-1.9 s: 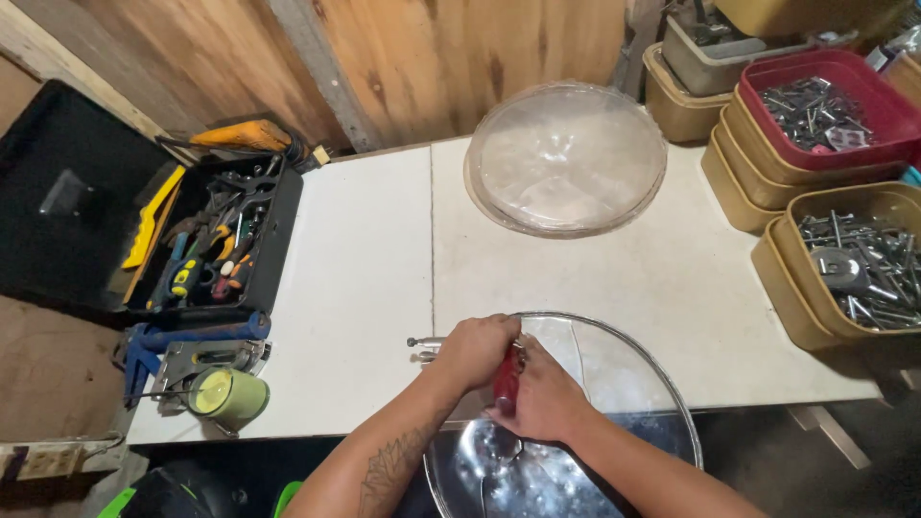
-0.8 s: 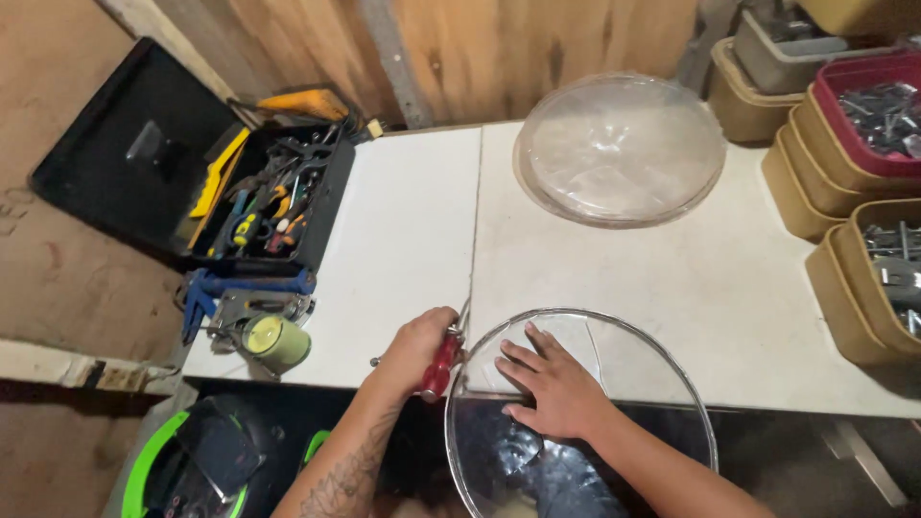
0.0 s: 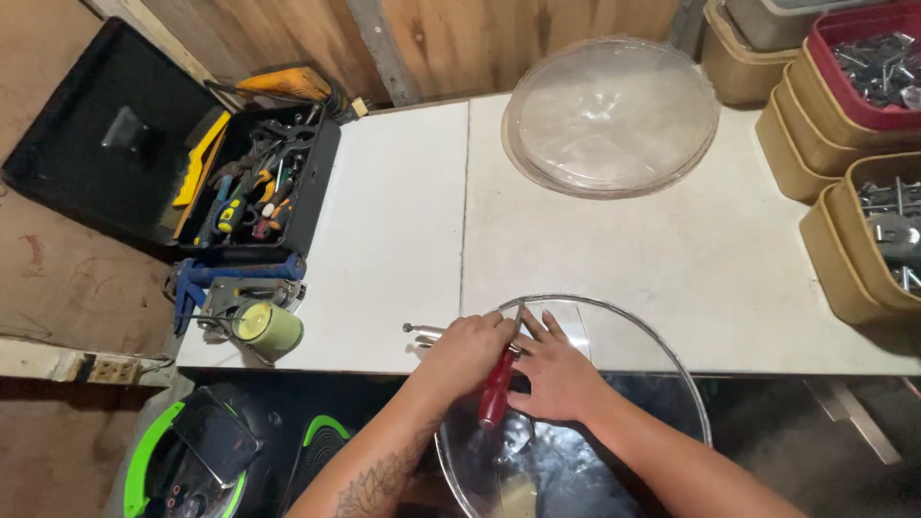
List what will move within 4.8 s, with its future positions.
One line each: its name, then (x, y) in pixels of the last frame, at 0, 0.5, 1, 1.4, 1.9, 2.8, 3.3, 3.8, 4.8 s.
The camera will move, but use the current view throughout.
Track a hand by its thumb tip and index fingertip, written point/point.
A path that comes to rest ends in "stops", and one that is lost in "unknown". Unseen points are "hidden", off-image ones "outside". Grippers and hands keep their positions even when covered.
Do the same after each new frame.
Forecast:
red-handled blade clamped in locking pliers: (502, 367) (501, 354) (502, 346) (506, 345) (508, 342) (516, 349) (520, 342) (519, 365) (523, 362)
left hand: (503, 351)/(503, 341) (505, 326)/(509, 332) (506, 333)/(504, 325) (510, 330)/(514, 322) (514, 329)/(514, 321) (518, 326)/(516, 323) (519, 322)/(517, 318) (522, 333)/(523, 324) (523, 330)/(523, 330)
right hand: (500, 396)/(504, 375) (511, 396)/(506, 359) (503, 392)/(494, 361) (501, 396)/(500, 365) (503, 397)/(499, 369) (506, 387)/(504, 364) (509, 396)/(496, 352) (509, 384)/(507, 364) (510, 386)/(499, 357)

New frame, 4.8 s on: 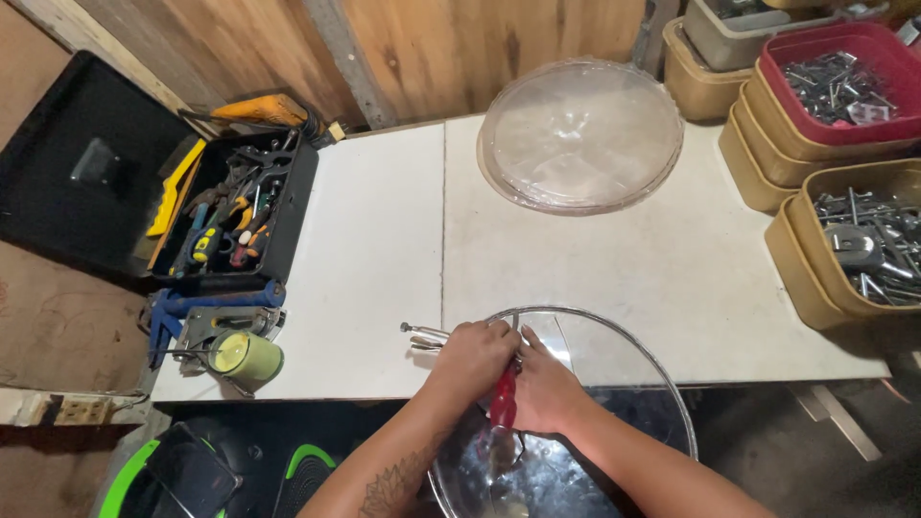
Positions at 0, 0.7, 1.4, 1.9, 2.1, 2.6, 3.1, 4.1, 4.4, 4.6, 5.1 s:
red-handled blade clamped in locking pliers: (507, 381) (517, 383) (502, 370) (498, 371) (498, 373) (501, 365) (506, 364) (510, 371) stops
left hand: (505, 350)/(505, 349) (512, 351)/(516, 342) (501, 347)/(506, 336) (500, 351)/(504, 340) (499, 351)/(503, 342) (501, 345)/(500, 342) (505, 343)/(506, 338) (510, 350)/(518, 340) stops

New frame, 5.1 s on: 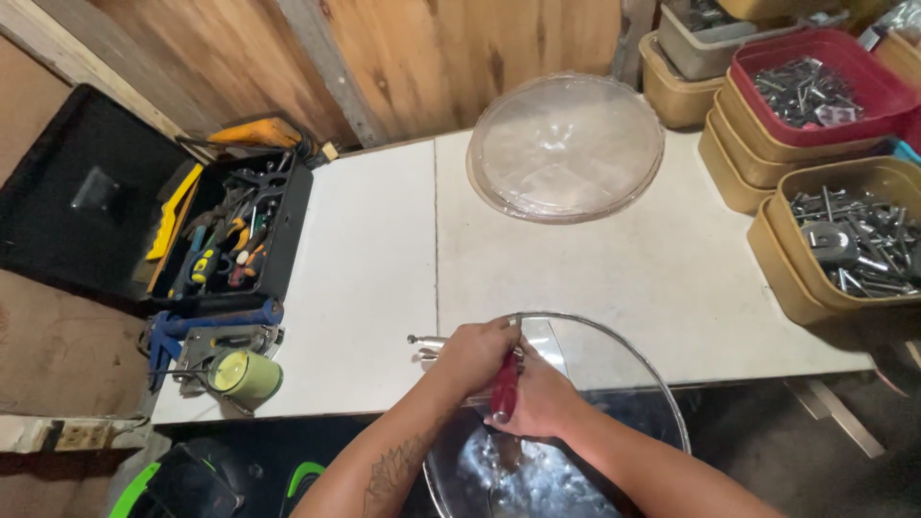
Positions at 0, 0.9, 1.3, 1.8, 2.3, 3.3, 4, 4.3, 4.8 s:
red-handled blade clamped in locking pliers: (508, 374) (443, 404) (483, 386) (482, 380) (481, 374) (489, 367) (492, 371) (494, 377) (498, 369)
left hand: (510, 354)/(512, 347) (455, 397)/(452, 364) (478, 367)/(483, 357) (482, 359)/(484, 354) (482, 361)/(481, 355) (490, 366)/(489, 347) (492, 355)/(493, 345) stops
right hand: (487, 423)/(480, 390) (474, 424)/(456, 382) (479, 422)/(481, 392) (480, 417)/(476, 391) (473, 419)/(473, 389) (473, 419)/(477, 380) (471, 414)/(469, 375) stops

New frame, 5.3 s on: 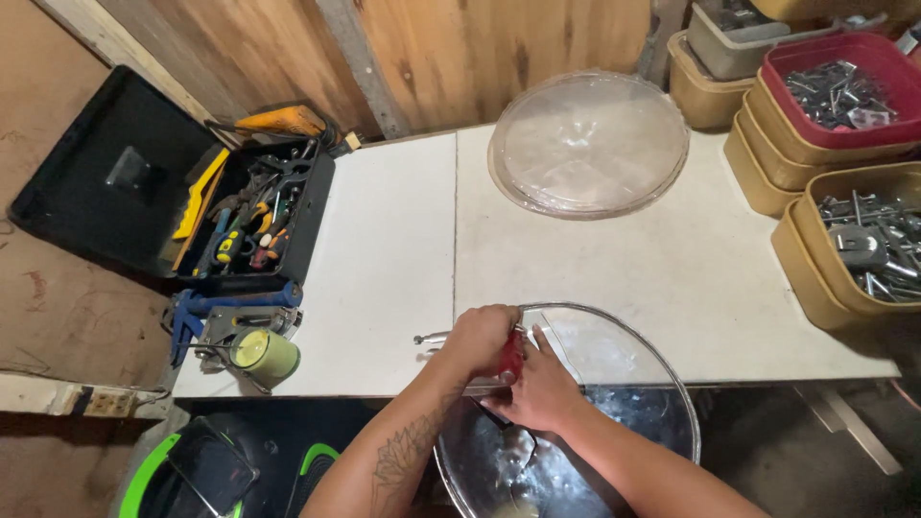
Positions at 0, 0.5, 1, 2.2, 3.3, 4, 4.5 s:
red-handled blade clamped in locking pliers: (511, 350) (515, 358) (518, 361) (514, 347) (479, 379) (485, 377) (482, 367)
left hand: (509, 352)/(506, 338) (512, 344)/(511, 337) (515, 338)/(516, 334) (511, 361)/(511, 335) (480, 349)/(482, 359) (483, 346)/(485, 357) (485, 347)/(487, 350)

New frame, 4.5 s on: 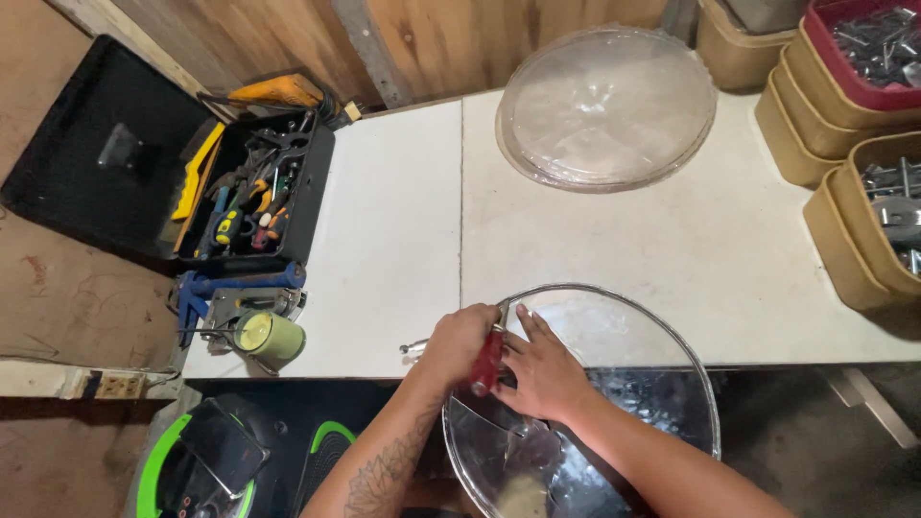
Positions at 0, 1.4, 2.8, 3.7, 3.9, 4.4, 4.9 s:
red-handled blade clamped in locking pliers: (489, 351) (505, 357) (503, 341) (506, 335) (513, 349) (510, 333) (508, 327)
left hand: (493, 331)/(495, 333) (498, 327)/(506, 334) (499, 350)/(507, 327) (504, 338)/(507, 323) (512, 327)/(515, 321) (514, 324)/(511, 319) (510, 313)/(511, 314)

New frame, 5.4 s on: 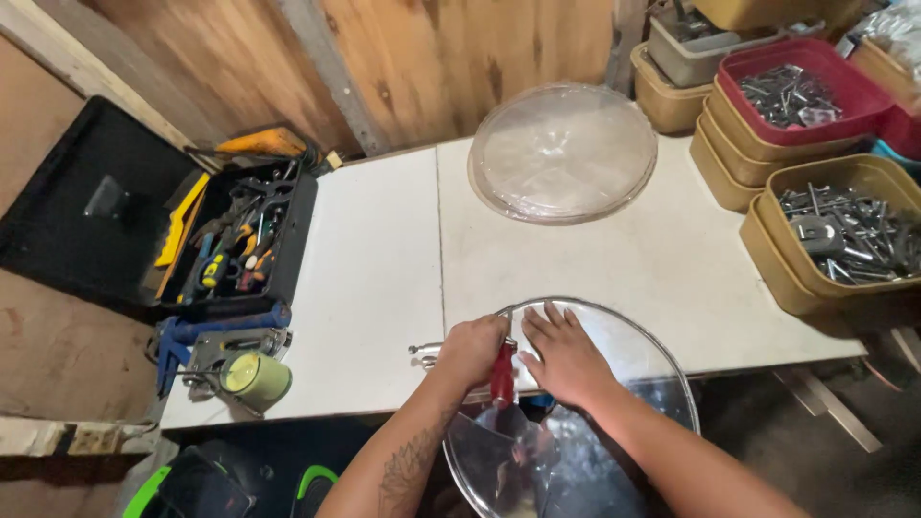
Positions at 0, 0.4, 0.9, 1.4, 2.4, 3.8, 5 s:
red-handled blade clamped in locking pliers: (502, 363) (500, 351) (502, 342) (506, 351) (507, 347) (520, 351) (384, 375)
torn clear drumhead with metal rim: (570, 413) (567, 412) (567, 409) (567, 408) (567, 406) (565, 401) (554, 377)
left hand: (499, 333)/(499, 342) (497, 326)/(500, 336) (503, 327)/(504, 331) (504, 327)/(509, 334) (507, 320)/(508, 329) (520, 334)/(521, 322) (410, 352)/(392, 332)
right hand: (522, 355)/(522, 323) (522, 355)/(522, 325) (520, 357)/(521, 324) (521, 359)/(521, 324) (521, 359)/(521, 323) (523, 359)/(520, 326) (520, 326)/(527, 296)

